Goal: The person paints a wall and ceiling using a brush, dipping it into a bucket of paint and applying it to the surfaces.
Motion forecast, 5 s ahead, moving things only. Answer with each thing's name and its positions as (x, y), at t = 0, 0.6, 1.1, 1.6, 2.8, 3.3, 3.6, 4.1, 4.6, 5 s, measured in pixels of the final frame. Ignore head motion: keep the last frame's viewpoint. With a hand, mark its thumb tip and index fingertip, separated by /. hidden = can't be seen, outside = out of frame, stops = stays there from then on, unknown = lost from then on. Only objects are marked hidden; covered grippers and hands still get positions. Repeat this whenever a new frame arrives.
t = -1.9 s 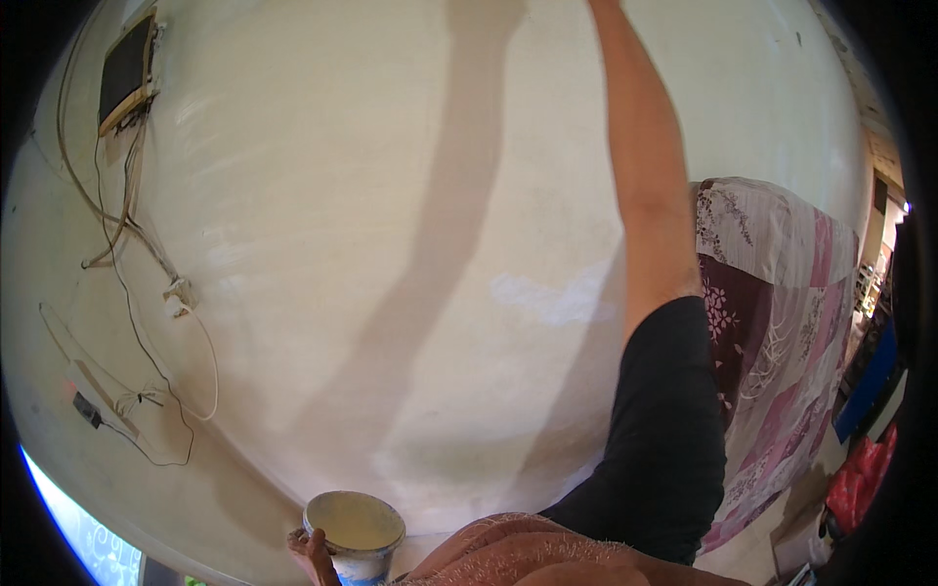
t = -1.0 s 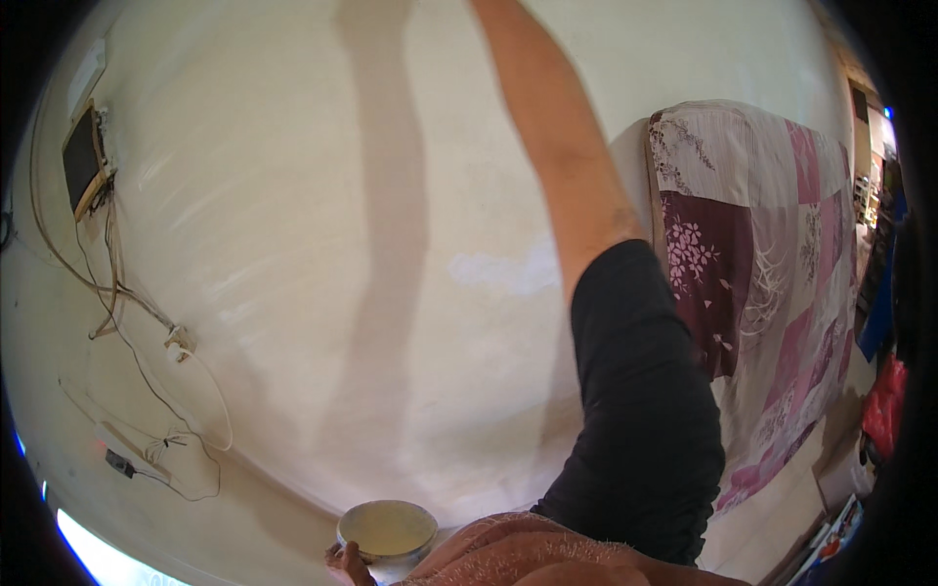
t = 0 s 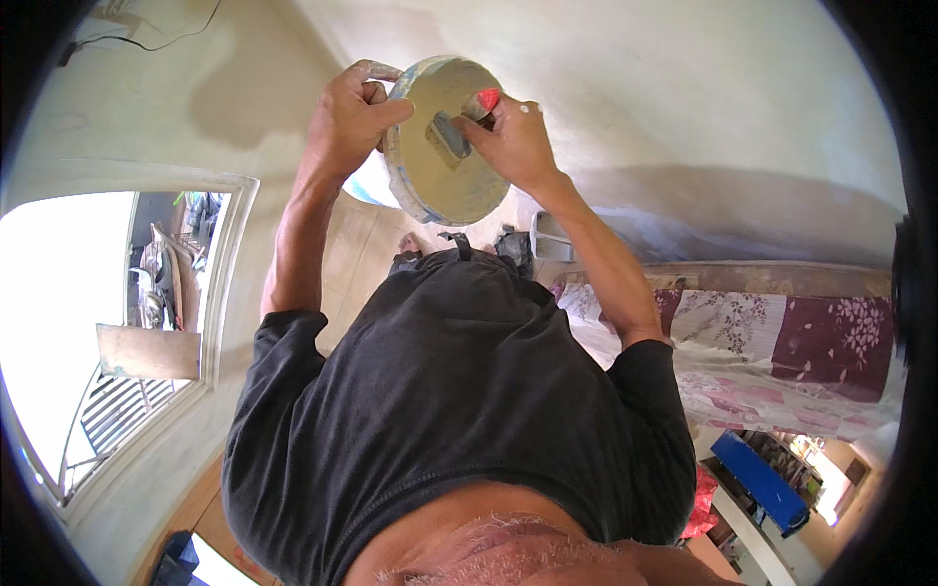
paint bucket: (437, 142) (445, 149) (435, 140) (428, 150) (439, 153) (430, 149) (406, 150) (400, 165) (419, 155) (434, 151)
paintbrush with red-tipped handle: (462, 126) (475, 102) (467, 158) (448, 116) (497, 122) (458, 156) (422, 158) (435, 145) (474, 140) (485, 122)
left hand: (406, 104)/(400, 84) (407, 110)/(403, 89) (390, 107)/(387, 85) (393, 116)/(390, 94) (388, 122)/(379, 97) (382, 125)/(378, 100) (360, 131)/(357, 111) (354, 150)/(349, 131) (369, 138)/(363, 118) (379, 130)/(373, 109)
right hand: (462, 123)/(471, 114) (468, 118)/(478, 107) (470, 154)/(482, 141) (438, 124)/(454, 116) (487, 139)/(500, 125) (460, 152)/(471, 145) (428, 153)/(438, 147) (433, 145)/(447, 138) (473, 148)/(481, 139) (488, 125)/(499, 120)

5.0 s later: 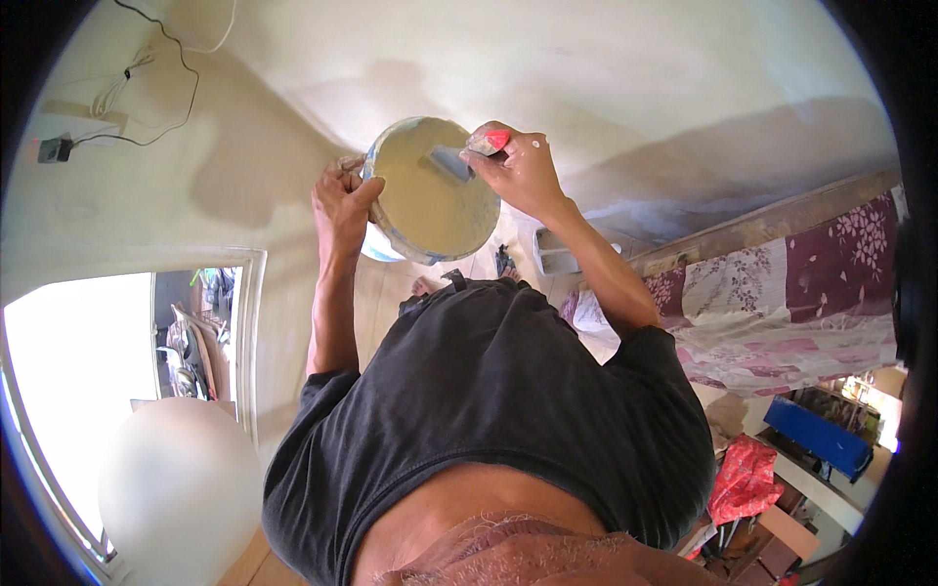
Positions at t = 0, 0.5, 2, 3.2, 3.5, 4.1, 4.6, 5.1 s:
paint bucket: (429, 190) (465, 166) (418, 162) (417, 193) (395, 202) (412, 195) (399, 205) (416, 179)
paintbrush with red-tipped handle: (466, 155) (499, 181) hidden hidden hidden hidden hidden (453, 141)
left hand: (379, 181)/(370, 164) (415, 152)/(405, 136) (379, 152)/(357, 140) (378, 183)/(362, 172) (368, 186)/(346, 184) (373, 188)/(360, 178) (363, 193)/(352, 191) (373, 167)/(359, 154)
right hand: (469, 158)/(477, 151) (513, 165)/(518, 158) unknown

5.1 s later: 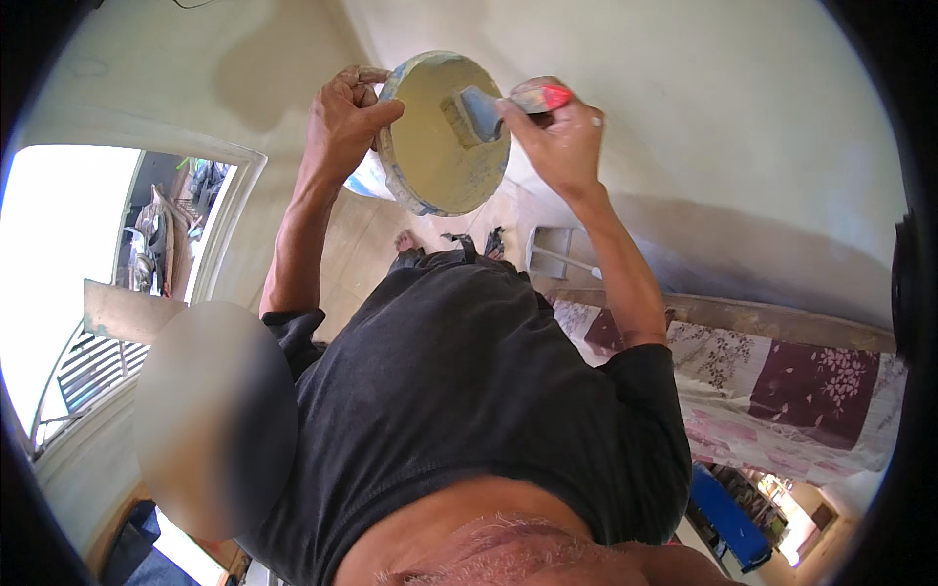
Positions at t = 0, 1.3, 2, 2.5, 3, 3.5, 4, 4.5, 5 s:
paint bucket: (438, 135) (449, 160) (450, 170) (473, 163) (451, 158) (439, 155) (436, 155) (440, 159) (444, 166)
paintbrush with red-tipped handle: (495, 110) (490, 173) (506, 166) (553, 116) hidden hidden hidden hidden hidden
left hand: (396, 106)/(386, 86) (401, 129)/(396, 104) (405, 138)/(395, 116) (424, 127)/(415, 120) (412, 124)/(407, 101) (395, 120)/(390, 102) (394, 118)/(391, 98) (399, 123)/(394, 105) (407, 131)/(403, 110)
right hand: (505, 104)/(518, 96) (486, 175)/(501, 170) (508, 179)/(516, 167) (561, 125)/(571, 123) unknown

